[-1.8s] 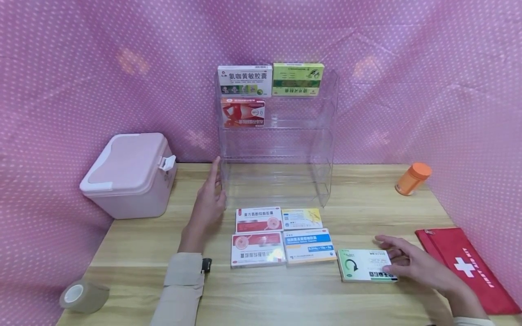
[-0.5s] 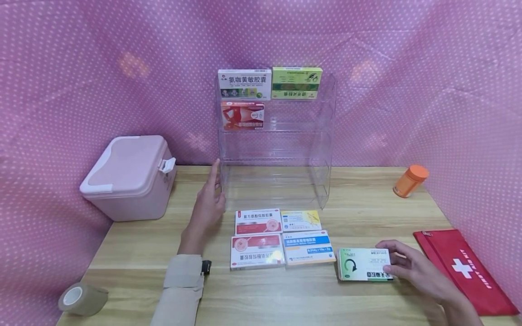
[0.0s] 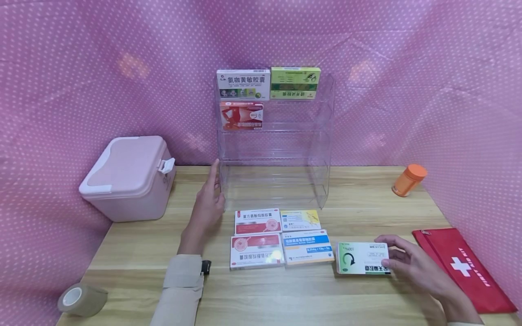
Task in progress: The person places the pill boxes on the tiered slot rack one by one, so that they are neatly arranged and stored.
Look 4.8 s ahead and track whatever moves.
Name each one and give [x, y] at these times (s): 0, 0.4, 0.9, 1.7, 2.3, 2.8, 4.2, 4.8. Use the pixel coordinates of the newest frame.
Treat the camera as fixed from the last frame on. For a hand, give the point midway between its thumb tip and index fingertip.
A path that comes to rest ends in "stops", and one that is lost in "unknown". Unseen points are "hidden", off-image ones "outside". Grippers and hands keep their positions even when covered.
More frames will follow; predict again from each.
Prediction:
white and green pill box with circular arrow: [364, 258] [362, 251] [358, 235] [347, 201] [336, 175] [321, 144] [299, 99] [292, 111]
right hand: [374, 250] [374, 244] [369, 230] [358, 198] [348, 172] [334, 141] [311, 96] [304, 105]

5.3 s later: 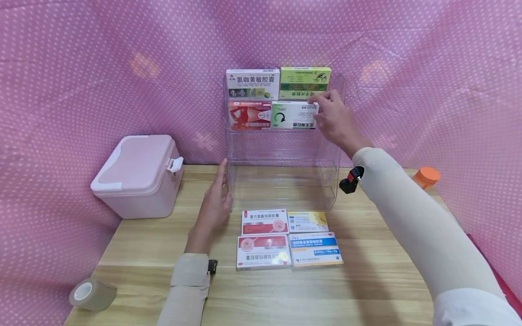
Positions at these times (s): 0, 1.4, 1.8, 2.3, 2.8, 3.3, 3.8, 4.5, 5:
white and blue pill box: [315, 249] [315, 249] [315, 249] [317, 249] [318, 252] [320, 255] [321, 251] [321, 242] [319, 232]
right hand: [308, 109] [337, 149] [330, 206] [324, 235] [326, 244] [329, 245] [332, 241] [333, 232] [331, 223]

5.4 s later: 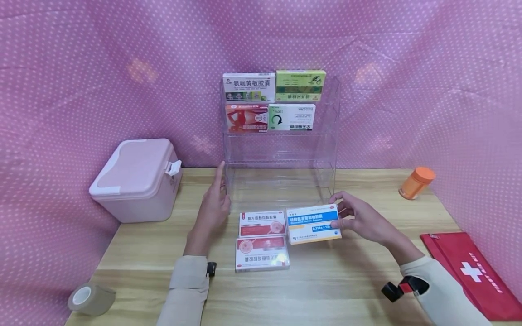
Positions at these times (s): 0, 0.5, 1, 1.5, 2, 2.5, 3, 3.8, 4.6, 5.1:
white and blue pill box: [314, 224] [311, 202] [305, 182] [299, 165] [294, 151] [293, 143] [288, 142] [284, 140] [282, 139] [272, 144]
right hand: [326, 215] [326, 196] [320, 177] [315, 160] [309, 148] [307, 140] [302, 136] [298, 135] [295, 135] [284, 139]

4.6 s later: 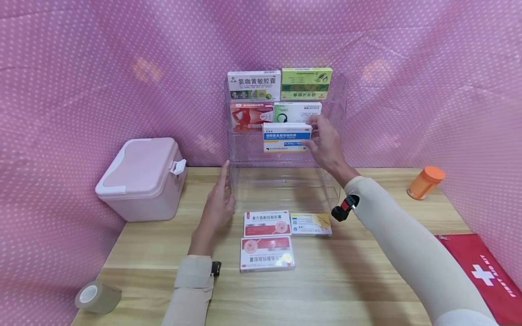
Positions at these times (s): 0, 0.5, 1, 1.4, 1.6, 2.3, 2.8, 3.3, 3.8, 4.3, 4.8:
white and blue pill box: [287, 138] [277, 143] [263, 145] [255, 145] stops
right hand: [301, 134] [290, 138] [275, 139] [269, 139] [273, 138] [296, 196] [306, 216] [317, 222] [323, 225] stops

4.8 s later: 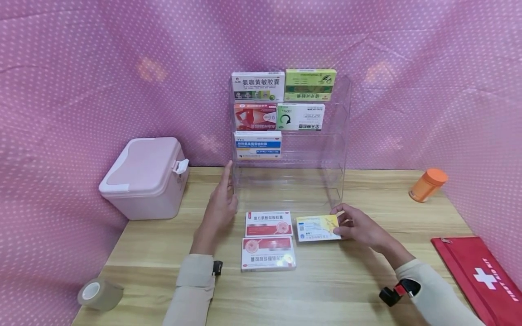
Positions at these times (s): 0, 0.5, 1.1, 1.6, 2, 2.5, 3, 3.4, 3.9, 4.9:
white and yellow pill box: [318, 228] [318, 227] [320, 226] [319, 224] [317, 220] [322, 201] [324, 187] [325, 177] [327, 160] [308, 136]
right hand: [328, 223] [328, 223] [329, 222] [329, 220] [329, 216] [334, 199] [337, 188] [338, 178] [340, 162] [322, 133]

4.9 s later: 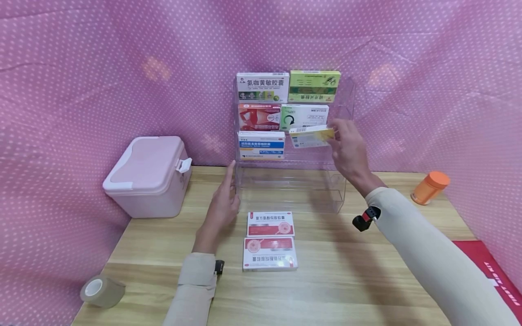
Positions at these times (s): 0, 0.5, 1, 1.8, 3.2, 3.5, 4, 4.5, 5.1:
white and yellow pill box: [312, 137] [304, 148] stops
white and red pill box: [270, 254] [270, 254] [270, 254] [269, 257] [271, 271] [271, 270] [273, 267] [276, 261] [283, 245]
right hand: [326, 134] [318, 144] [317, 151] [278, 247] [279, 262] [280, 258] [281, 256] [284, 251] [292, 236]

